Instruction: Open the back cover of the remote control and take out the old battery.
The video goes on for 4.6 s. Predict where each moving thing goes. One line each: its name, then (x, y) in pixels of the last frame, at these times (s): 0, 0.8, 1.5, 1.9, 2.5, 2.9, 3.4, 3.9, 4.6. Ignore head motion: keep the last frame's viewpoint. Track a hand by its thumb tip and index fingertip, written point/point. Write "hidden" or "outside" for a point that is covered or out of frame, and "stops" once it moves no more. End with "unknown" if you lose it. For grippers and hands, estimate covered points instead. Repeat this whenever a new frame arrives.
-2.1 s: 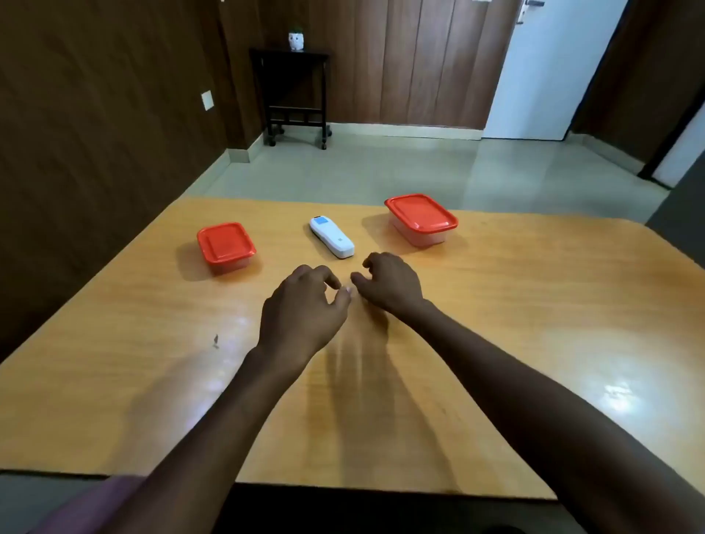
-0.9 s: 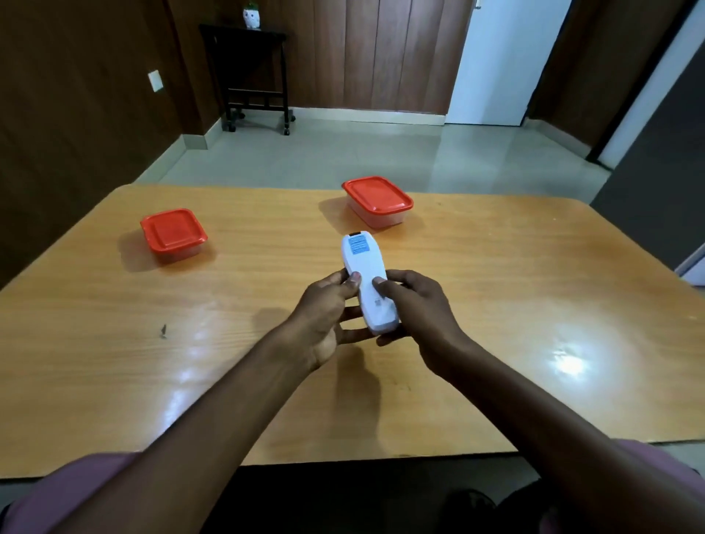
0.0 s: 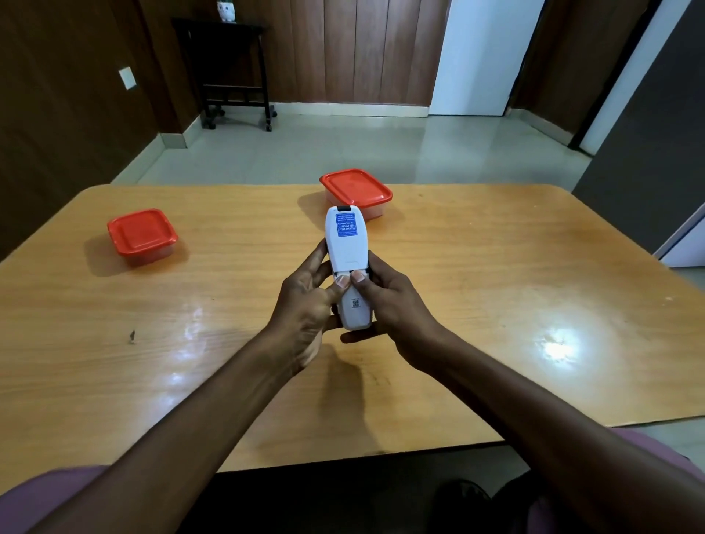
white remote control: (349, 266) (335, 269) (321, 282) (326, 282) (332, 277) (336, 281) (324, 272) stops
white battery cover: (354, 303) (349, 307) (382, 289) hidden hidden hidden hidden hidden (412, 299)
blue battery: hidden hidden (330, 307) (334, 306) (340, 309) (343, 312) (376, 267) hidden hidden
blue battery: hidden hidden (336, 305) (341, 305) (347, 310) (350, 317) (337, 299) (336, 299) (338, 291)
left hand: (351, 275)/(333, 235) (341, 274)/(319, 245) (322, 279)/(301, 255) (325, 279)/(307, 254) (331, 276)/(317, 245) (333, 277)/(321, 248) (321, 268)/(307, 241) (320, 268)/(304, 244) (325, 266)/(306, 247)
right hand: (354, 271)/(347, 246) (329, 292)/(349, 286) (371, 293)/(393, 276) (374, 280)/(381, 279) (345, 299)/(341, 290) (337, 301)/(347, 292) (364, 275)/(364, 271) (383, 293)/(376, 295) (337, 300)/(344, 275)

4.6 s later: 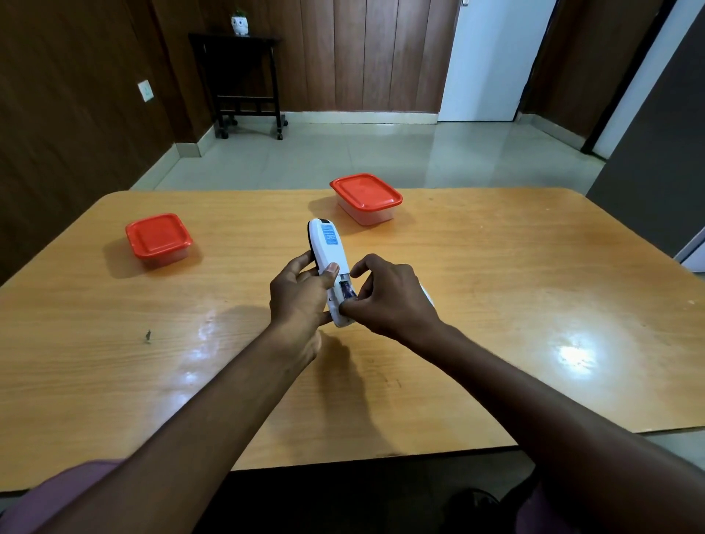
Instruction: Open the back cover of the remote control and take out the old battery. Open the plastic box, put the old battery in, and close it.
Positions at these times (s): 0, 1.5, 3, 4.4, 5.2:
white remote control: (332, 271) (350, 319) stops
blue battery: (348, 292) (397, 310) stops
large clear plastic box: (367, 210) (367, 210) (346, 268) (335, 261) (321, 256)
large red lid: (367, 192) (367, 192) (347, 243) (341, 231) (407, 216)
left hand: (336, 267)/(317, 249) (312, 308)/(311, 280) (352, 278)/(315, 220) (371, 279)/(312, 235) (357, 271)/(289, 234)
right hand: (347, 302)/(354, 277) (373, 275)/(377, 272) (396, 282)/(401, 267) (363, 224)/(357, 220) (434, 225)/(430, 201)

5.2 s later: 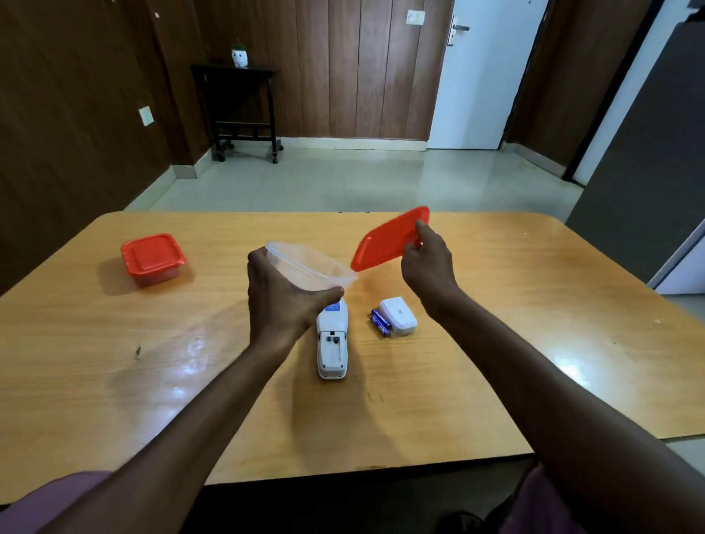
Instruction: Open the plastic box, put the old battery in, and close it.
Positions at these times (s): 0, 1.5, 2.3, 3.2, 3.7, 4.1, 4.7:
blue battery: (383, 320) (383, 320) hidden hidden (464, 332) (476, 341) (476, 341)
blue battery: (378, 325) (378, 325) hidden (394, 319) (438, 328) (460, 329) (460, 329)
large clear plastic box: (308, 275) (446, 302) (455, 329) stops
large red lid: (390, 239) (405, 267) stops
left hand: (343, 290)/(279, 254) (414, 347)/(419, 314) (365, 340)/(390, 318) (395, 317)/(396, 305) (444, 323)/(444, 305) (431, 331)/(412, 315) (428, 334)/(417, 320)
right hand: (415, 247)/(412, 225) (473, 276)/(466, 263) (409, 298)/(396, 283) (388, 285)/(386, 268) (456, 324)/(454, 313) (450, 288)/(453, 287) (397, 278)/(432, 270)

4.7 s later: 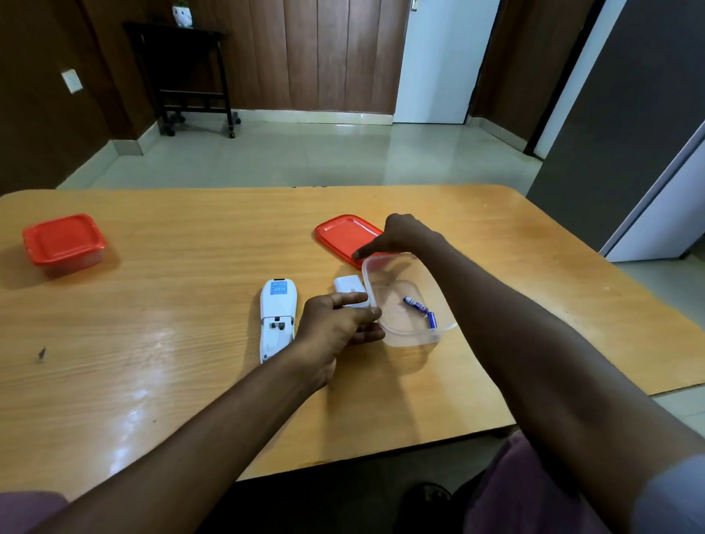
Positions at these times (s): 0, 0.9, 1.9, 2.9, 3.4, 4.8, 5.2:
large clear plastic box: (407, 301) (407, 301) (410, 320) (409, 345) (412, 347) (412, 359) (419, 391)
large red lid: (352, 240) (385, 253) (415, 298) (419, 325) (420, 327) (418, 343) (429, 378)
left hand: (380, 314)/(370, 300) (321, 262)/(349, 281) (392, 326)/(373, 305) (373, 332)/(381, 309) (367, 324)/(370, 309) (366, 324)/(355, 309) (375, 327)/(372, 311)
right hand: (350, 255)/(389, 246) (427, 244)/(418, 229) (431, 256)/(414, 249) (402, 258)/(420, 285) (404, 256)/(430, 279) (369, 276)/(397, 305) (357, 280)/(386, 304)

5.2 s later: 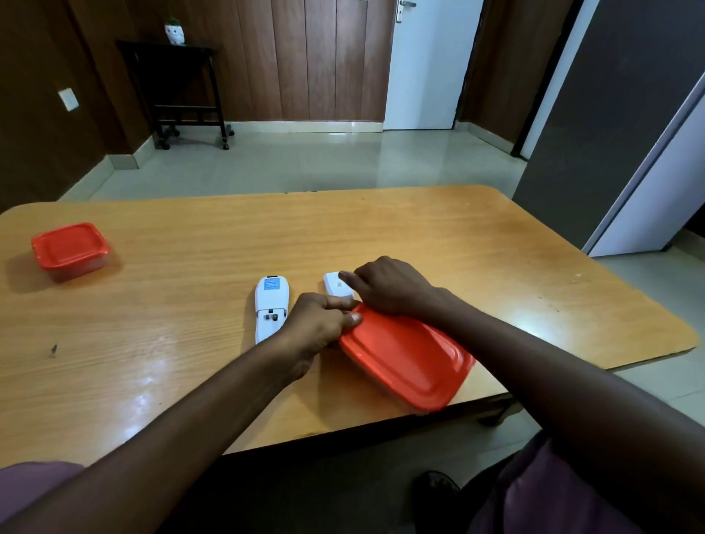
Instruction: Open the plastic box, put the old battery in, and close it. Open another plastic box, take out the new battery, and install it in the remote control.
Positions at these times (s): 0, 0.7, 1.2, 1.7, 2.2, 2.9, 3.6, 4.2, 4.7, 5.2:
large clear plastic box: (402, 371) (401, 363) (396, 364) (392, 374) (386, 374) (426, 309) (466, 215) (478, 193) (486, 192) (486, 192)
large red lid: (407, 355) (401, 343) (396, 345) (393, 356) (389, 355) (422, 281) (473, 201) (491, 183) stops
left hand: (360, 314)/(358, 300) (358, 317)/(347, 307) (360, 314)/(358, 301) (364, 322)/(359, 306) (366, 323)/(359, 314) (371, 321)/(373, 303) (431, 266)/(419, 252) (443, 253)/(431, 239) (409, 249)/(396, 232) (181, 310)/(170, 296)
right hand: (343, 273)/(371, 295) (358, 255)/(384, 284) (347, 272)/(348, 273) (334, 280)/(365, 304) (336, 274)/(363, 293) (408, 321)/(396, 285) (471, 209)/(471, 212) (481, 194)/(486, 185) (421, 215)/(419, 207) (227, 257)/(226, 248)

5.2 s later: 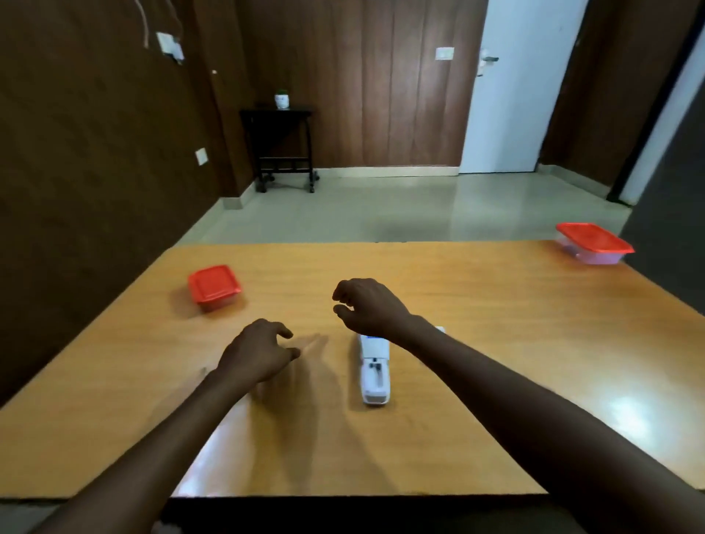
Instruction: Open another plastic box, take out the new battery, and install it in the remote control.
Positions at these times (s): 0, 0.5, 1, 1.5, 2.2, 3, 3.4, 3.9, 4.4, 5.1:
small clear plastic box: (217, 296) (217, 296) (264, 298) (374, 333) (391, 344) (409, 336) (417, 337) (487, 374) (489, 381) (484, 395)
small red lid: (214, 283) (214, 283) (262, 286) (377, 311) (407, 318) (466, 328) (450, 326) (458, 326) stops
red battery: hidden hidden hidden hidden hidden (428, 351) (434, 352) (505, 379) (497, 387) (439, 370)
left hand: (301, 351)/(291, 337) (257, 374)/(240, 351) (275, 356)/(248, 336) (353, 302)/(390, 318) (382, 322)/(412, 327) (398, 322)/(425, 330) (399, 322)/(425, 328) (464, 385)/(460, 364) (484, 418)/(467, 359) (398, 408)/(382, 323)
right hand: (340, 306)/(338, 298) (242, 309)/(224, 295) (293, 301)/(278, 297) (399, 358)/(391, 340) (439, 344)/(426, 333) (485, 334)/(481, 333) (468, 332)/(465, 341) (523, 356)/(505, 350) (507, 397)/(496, 373) (439, 387)/(431, 358)

